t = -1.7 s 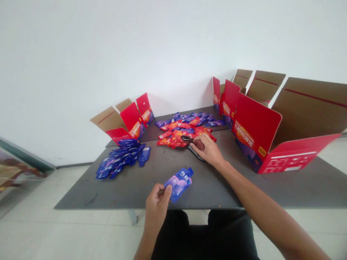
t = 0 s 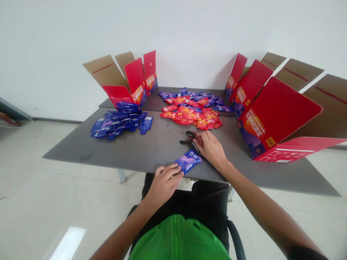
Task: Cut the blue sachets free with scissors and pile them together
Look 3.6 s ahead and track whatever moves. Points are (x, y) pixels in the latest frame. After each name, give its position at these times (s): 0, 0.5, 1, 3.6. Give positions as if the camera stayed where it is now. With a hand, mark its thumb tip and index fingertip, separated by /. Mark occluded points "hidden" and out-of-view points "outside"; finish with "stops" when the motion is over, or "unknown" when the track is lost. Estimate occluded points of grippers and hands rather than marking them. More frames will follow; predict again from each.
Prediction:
blue sachet: (188, 162) (186, 162) (186, 162) (148, 124)
left hand: (180, 179)/(184, 175) (179, 179)/(185, 174) (179, 178)/(185, 174) (149, 127)/(149, 128)

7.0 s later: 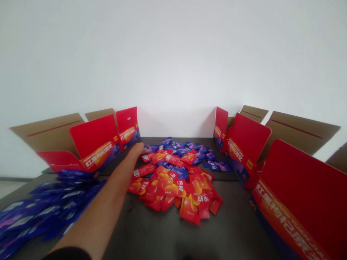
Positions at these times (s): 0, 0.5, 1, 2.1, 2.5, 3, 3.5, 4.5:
blue sachet: hidden (149, 148) (141, 143) outside outside outside outside outside
left hand: (147, 150)/(145, 147) (147, 151)/(144, 148) (131, 144)/(136, 144) outside unknown

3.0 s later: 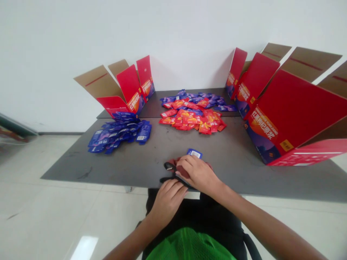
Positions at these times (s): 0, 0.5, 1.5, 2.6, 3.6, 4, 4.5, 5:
dark red hand tool with black loops: (180, 172) (178, 169) (182, 163) (180, 162) (203, 132) (205, 136) (209, 134) (208, 137)
blue sachet: (193, 157) (193, 156) (185, 175) (185, 175) (190, 165) (190, 173) (186, 163) (188, 172)
left hand: (186, 192)/(190, 186) (186, 192)/(190, 185) (186, 191)/(190, 185) (186, 190)/(190, 185) (190, 194)/(192, 179) (189, 191)/(193, 185) (175, 161)/(174, 163) (186, 195)/(187, 183)
right hand: (178, 170)/(179, 165) (179, 168)/(177, 162) (181, 164)/(180, 159) (179, 165)/(177, 159) (201, 133)/(203, 129) (202, 136)/(205, 132) (208, 132)/(210, 130) (206, 134)/(208, 132)

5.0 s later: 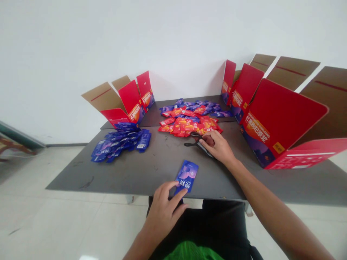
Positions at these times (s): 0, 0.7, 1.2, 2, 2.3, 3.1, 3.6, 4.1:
dark red hand tool with black loops: (204, 142) (188, 155) (185, 156) (181, 162) (174, 169) (201, 141) (206, 138) (205, 139)
blue sachet: (186, 178) (186, 178) (185, 179) (185, 179) (184, 185) (187, 176) (157, 159) (143, 138)
left hand: (184, 202)/(185, 189) (180, 205)/(187, 197) (180, 204)/(187, 195) (180, 203)/(186, 195) (180, 202)/(186, 196) (184, 197)/(189, 186) (148, 161)/(148, 164) (143, 141)/(143, 138)
right hand: (201, 140)/(204, 138) (185, 156)/(186, 152) (182, 157)/(182, 153) (179, 163)/(180, 158) (174, 170)/(172, 165) (197, 141)/(200, 137) (202, 137)/(205, 135) (201, 138)/(204, 136)

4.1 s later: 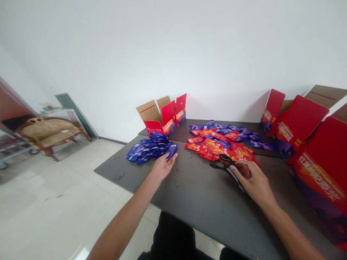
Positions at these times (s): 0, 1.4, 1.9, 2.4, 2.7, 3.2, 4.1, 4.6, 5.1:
dark red hand tool with black loops: (236, 170) (231, 175) (231, 175) (231, 176) (232, 176) (228, 180) (228, 184) stops
blue sachet: (171, 151) (175, 154) (178, 161) (181, 158) (181, 157) hidden hidden hidden (179, 158)
left hand: (170, 154)/(171, 151) (170, 156)/(170, 154) (175, 170)/(178, 167) (180, 167)/(178, 169) (183, 166)/(180, 167) (192, 151)/(191, 149) unknown
right hand: (231, 168)/(236, 167) (226, 173)/(229, 170) (226, 173)/(228, 171) (226, 174)/(227, 170) (226, 174)/(227, 171) (224, 179)/(225, 177) (224, 186)/(226, 181) stops

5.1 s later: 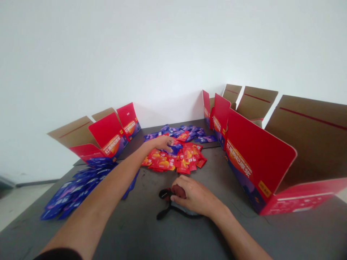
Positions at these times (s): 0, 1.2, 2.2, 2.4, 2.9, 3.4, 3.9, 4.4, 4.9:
dark red hand tool with black loops: (177, 195) (199, 206) (138, 248) (161, 205) (159, 205) (161, 200) (159, 200) (159, 202) (162, 202)
blue sachet: (175, 149) (155, 240) (163, 220) (154, 242) stops
left hand: (172, 151)/(171, 146) (145, 246)/(148, 233) outside outside stops
right hand: (174, 200)/(175, 192) (194, 204)/(199, 198) (137, 239)/(140, 229) (157, 207)/(160, 200) (154, 207)/(157, 200) (156, 204)/(158, 196) (153, 203)/(156, 197) (154, 204)/(156, 196) (157, 202)/(160, 195)

